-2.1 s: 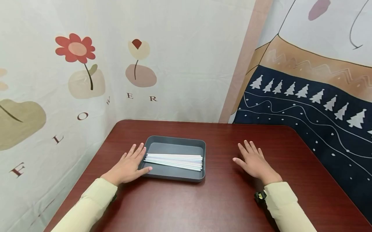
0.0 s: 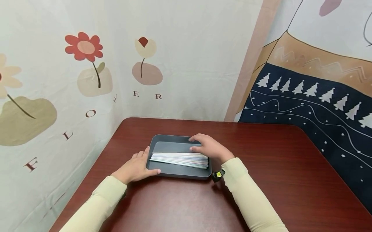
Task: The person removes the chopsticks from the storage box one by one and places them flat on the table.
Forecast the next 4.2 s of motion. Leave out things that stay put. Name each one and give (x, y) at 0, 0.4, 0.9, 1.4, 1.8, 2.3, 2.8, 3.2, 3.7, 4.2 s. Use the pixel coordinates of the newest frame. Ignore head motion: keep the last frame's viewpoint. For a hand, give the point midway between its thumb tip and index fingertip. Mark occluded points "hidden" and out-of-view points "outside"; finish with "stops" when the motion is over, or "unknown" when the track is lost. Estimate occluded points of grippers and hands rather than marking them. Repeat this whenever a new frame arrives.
pink chopstick: hidden hidden hidden hidden hidden (179, 154) (179, 152) (180, 151) (179, 149) (180, 146)
right hand: (184, 146) (179, 150) (176, 150) (176, 153) (174, 152) (173, 154) (174, 153) (174, 153) (174, 152) (174, 147)

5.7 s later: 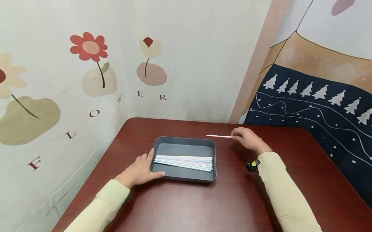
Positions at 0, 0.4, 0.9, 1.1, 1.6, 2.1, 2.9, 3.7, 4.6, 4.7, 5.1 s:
pink chopstick: (233, 137) (242, 137) (245, 138) stops
right hand: (228, 138) (237, 138) (239, 140) (239, 142) (238, 141) (225, 137) (184, 145) (176, 157) stops

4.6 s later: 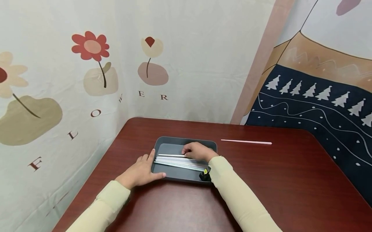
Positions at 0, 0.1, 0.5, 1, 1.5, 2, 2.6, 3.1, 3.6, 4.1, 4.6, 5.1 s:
cream chopstick: (184, 156) (184, 156) (185, 154) (185, 154) (185, 153) (187, 147) (197, 139) (217, 138) (242, 143) (251, 147) stops
right hand: (178, 156) (178, 155) (178, 156) (178, 156) (178, 154) (179, 147) (190, 139) (210, 140) (234, 143) (244, 148) stops

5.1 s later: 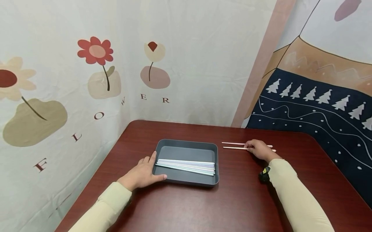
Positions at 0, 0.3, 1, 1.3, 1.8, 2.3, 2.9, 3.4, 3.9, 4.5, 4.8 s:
right hand: (242, 150) (242, 150) (240, 147) (229, 143) (209, 139) (191, 147) (180, 156) (179, 160) stops

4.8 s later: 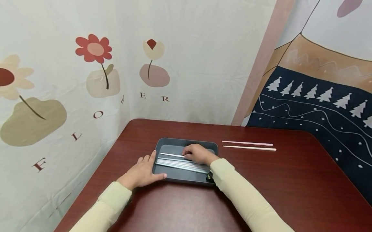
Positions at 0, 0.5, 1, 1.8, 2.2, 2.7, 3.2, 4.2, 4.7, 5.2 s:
pale green chopstick: (186, 157) (186, 157) (185, 152) (194, 146) (208, 144) (230, 144) (246, 149) (251, 153) stops
right hand: (178, 158) (178, 158) (177, 153) (188, 146) (202, 145) (224, 145) (240, 149) (244, 154) stops

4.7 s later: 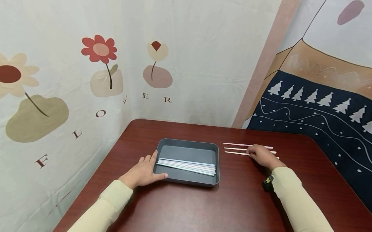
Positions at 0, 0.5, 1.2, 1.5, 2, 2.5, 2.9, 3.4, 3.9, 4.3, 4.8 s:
right hand: (244, 156) (244, 155) (243, 154) (234, 147) (205, 143) (188, 149) (182, 156) (180, 159) stops

